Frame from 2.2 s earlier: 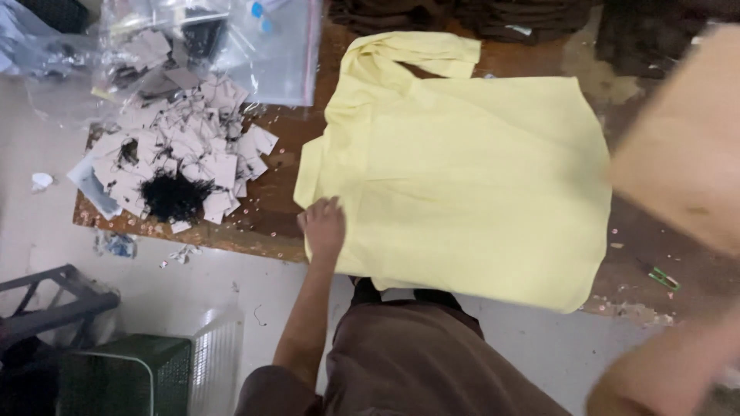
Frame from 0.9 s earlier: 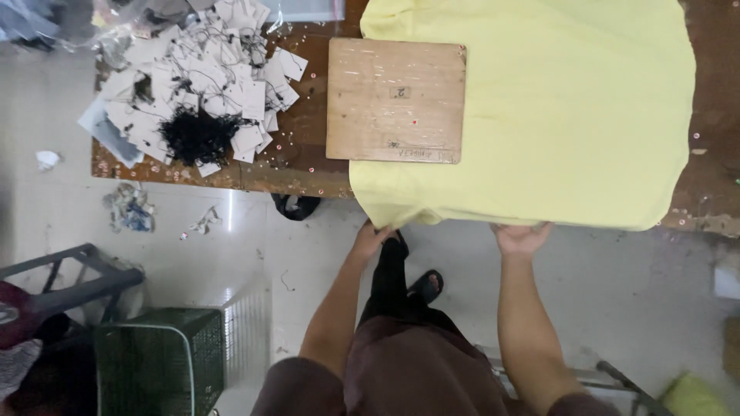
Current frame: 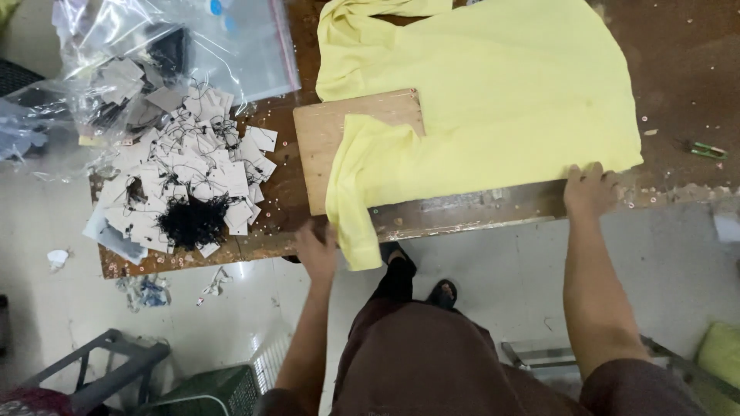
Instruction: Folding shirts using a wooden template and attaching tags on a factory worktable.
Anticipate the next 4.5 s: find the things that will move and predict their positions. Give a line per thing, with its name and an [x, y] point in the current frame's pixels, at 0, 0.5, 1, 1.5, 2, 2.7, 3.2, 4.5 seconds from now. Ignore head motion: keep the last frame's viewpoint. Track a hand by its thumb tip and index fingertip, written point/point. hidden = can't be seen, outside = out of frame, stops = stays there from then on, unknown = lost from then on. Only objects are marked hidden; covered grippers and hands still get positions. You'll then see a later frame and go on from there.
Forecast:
yellow shirt: [486, 110] [493, 88] [494, 80] [480, 88] [481, 121] [480, 118] [475, 129] [460, 140]
left hand: [331, 223]/[310, 222] [390, 158]/[388, 146] [372, 165]/[364, 153] [356, 40]/[341, 42] [371, 157]/[363, 140] [382, 171]/[382, 154] [370, 174]/[359, 155] [632, 161]/[630, 134]
right hand: [578, 167]/[591, 170] [448, 120]/[446, 109] [607, 107]/[580, 87] outside [571, 118]/[579, 108] [491, 168]/[510, 141] [410, 133]/[420, 103] [585, 79]/[585, 77]

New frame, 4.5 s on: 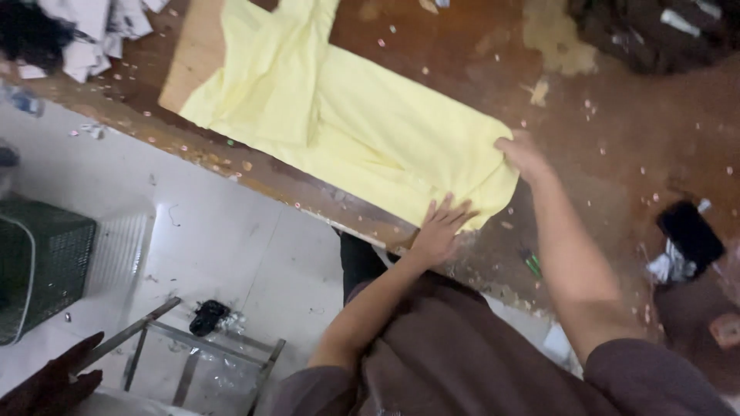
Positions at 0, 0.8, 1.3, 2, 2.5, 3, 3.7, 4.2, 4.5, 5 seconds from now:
yellow shirt: [353, 127] [276, 86] [236, 60] [284, 92] [309, 97] [303, 80] [256, 7] [266, 3] [273, 13] [284, 29]
wooden folding board: [197, 52] [197, 52] [197, 52] [335, 159] [397, 122] [485, 151] [479, 145] stops
white hang tag with black string: hidden hidden hidden hidden hidden hidden outside [201, 22] [257, 64] [353, 138]
left hand: [464, 236]/[477, 212] [326, 163]/[334, 164] [186, 107]/[177, 118] [264, 180]/[262, 178] [311, 172]/[297, 166] [282, 138]/[283, 155] outside [209, 24]/[215, 26] [258, 82]/[264, 84] [292, 107]/[292, 103]
right hand: [486, 143]/[491, 141] [328, 107]/[328, 106] outside [334, 71]/[329, 68] [366, 159]/[366, 167] [530, 193]/[535, 197] [235, 47]/[253, 21] [264, 39]/[278, 6] [282, 106]/[280, 117] [302, 98]/[307, 96]

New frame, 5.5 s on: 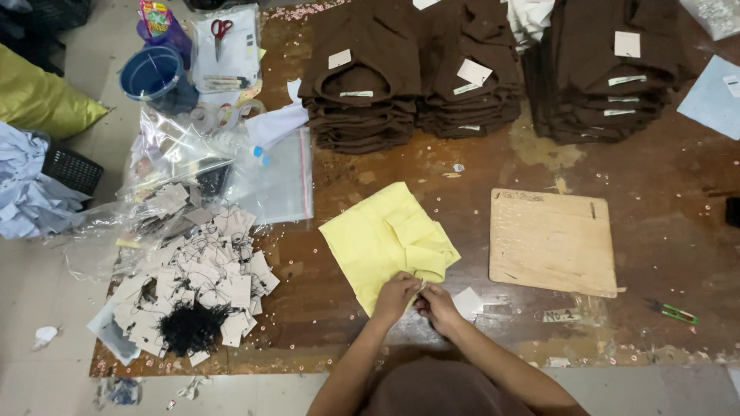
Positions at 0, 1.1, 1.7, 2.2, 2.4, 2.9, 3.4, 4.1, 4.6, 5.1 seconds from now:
yellow shirt: [388, 246] [390, 247] [390, 247] [390, 247] [390, 247] [390, 247] [389, 236] [388, 212] [403, 270] [401, 270]
white hang tag with black string: [467, 304] hidden [429, 324] [422, 325] [423, 327] [422, 328] [415, 304] [374, 239] [374, 239] [394, 296]
left hand: [417, 286]/[421, 286] [415, 292]/[415, 278] [418, 298]/[421, 288] [414, 294]/[416, 284] [415, 294]/[417, 285] [417, 291]/[413, 285] [393, 300]/[392, 286] [374, 281]/[378, 260] [385, 320]/[367, 304] [394, 299]/[366, 292]
right hand: [417, 287]/[416, 288] [429, 306]/[427, 301] [418, 291]/[414, 289] [418, 291]/[415, 290] [418, 292]/[415, 290] [420, 294]/[415, 292] [421, 306]/[422, 305] [416, 260]/[414, 240] [435, 313]/[438, 290] [436, 265]/[444, 264]

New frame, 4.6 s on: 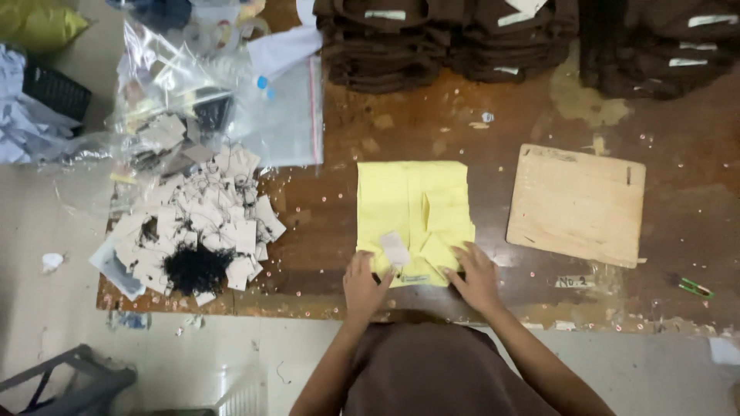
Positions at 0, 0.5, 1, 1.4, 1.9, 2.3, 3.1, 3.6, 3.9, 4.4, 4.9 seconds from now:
yellow shirt: [414, 222] [411, 222] [488, 210] [544, 41] outside stops
white hang tag with black string: [394, 248] [402, 247] [484, 226] [541, 65] outside outside hidden hidden hidden hidden hidden
brown long-sleeved shirt: hidden hidden hidden hidden hidden hidden outside outside outside outside [610, 359]
left hand: [393, 272]/[374, 254] [403, 252]/[374, 242] [488, 228]/[465, 212] [566, 43]/[527, 12] [491, 191]/[480, 168] [467, 287]/[456, 262] outside outside outside outside [510, 369]/[499, 370]
right hand: [445, 269]/[451, 246] [449, 219]/[457, 218] [543, 206]/[549, 191] [627, 25]/outside [531, 204]/[532, 186] [469, 284]/[458, 269] outside outside outside outside [705, 363]/[702, 351]

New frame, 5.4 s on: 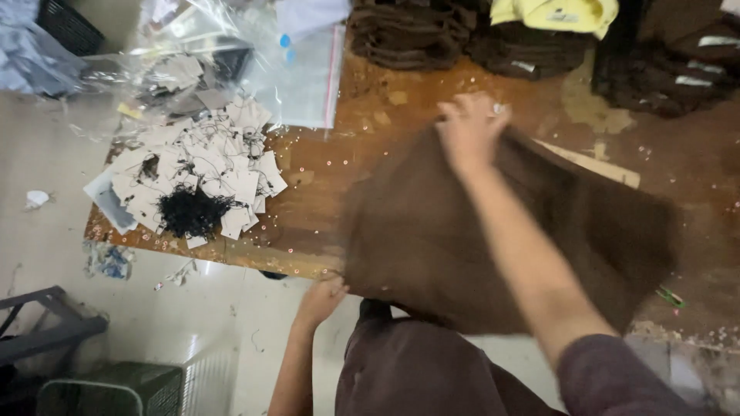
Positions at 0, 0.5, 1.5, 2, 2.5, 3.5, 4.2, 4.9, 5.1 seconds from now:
wooden folding board: [592, 165] [592, 165] [633, 188] [679, 228] [398, 197] [360, 188] stops
brown long-sleeved shirt: [497, 237] [460, 219] [471, 206] [471, 206] [471, 206] [472, 226] [481, 244] [473, 212] [471, 200]
left hand: [352, 282]/[345, 279] [398, 201]/[395, 180] [523, 234]/[525, 209] [394, 215]/[394, 195] [296, 221]/[297, 209] [347, 286]/[340, 283] [335, 307]/[315, 287] [340, 193]/[328, 170] [314, 213]/[308, 199]
right hand: [449, 127]/[452, 115] [525, 233]/[548, 220] [627, 228]/[633, 242] [694, 222]/[679, 219] [449, 229]/[452, 227] [505, 333]/[511, 335] [512, 331]/[492, 318] [546, 271]/[557, 273] [501, 275]/[513, 267]

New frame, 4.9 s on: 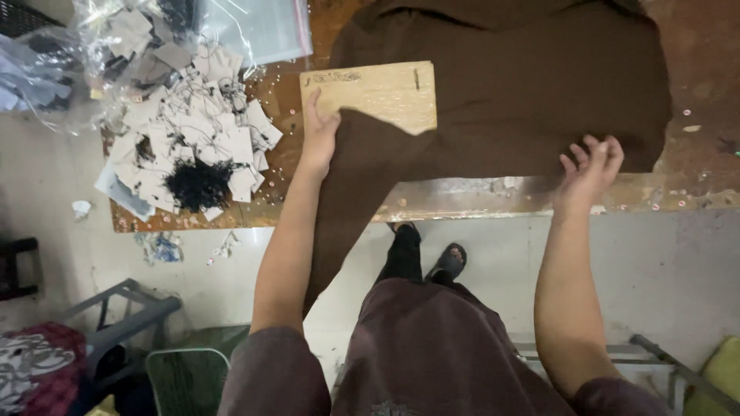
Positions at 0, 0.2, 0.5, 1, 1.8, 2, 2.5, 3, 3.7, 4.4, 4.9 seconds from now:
brown long-sleeved shirt: [497, 104] [492, 91] [491, 80] [473, 66] [503, 60] [496, 62] [491, 118] [489, 115] [487, 111] [488, 112] [492, 121]
left hand: [337, 118]/[317, 96] [316, 150]/[305, 136] [332, 208]/[322, 209] [385, 125]/[386, 115] [382, 4]/[370, 1] outside [374, 110]/[366, 105] [375, 118]/[367, 109] [391, 154]/[395, 151] [363, 143]/[358, 150] [340, 55]/[325, 68]
right hand: [597, 149]/[611, 150] [542, 168]/[555, 155] [526, 159]/[546, 153] [480, 31]/outside outside outside [593, 115]/[597, 93] [384, 6]/outside [405, 222]/[393, 217] [430, 107]/[432, 92] [597, 49]/[624, 35]

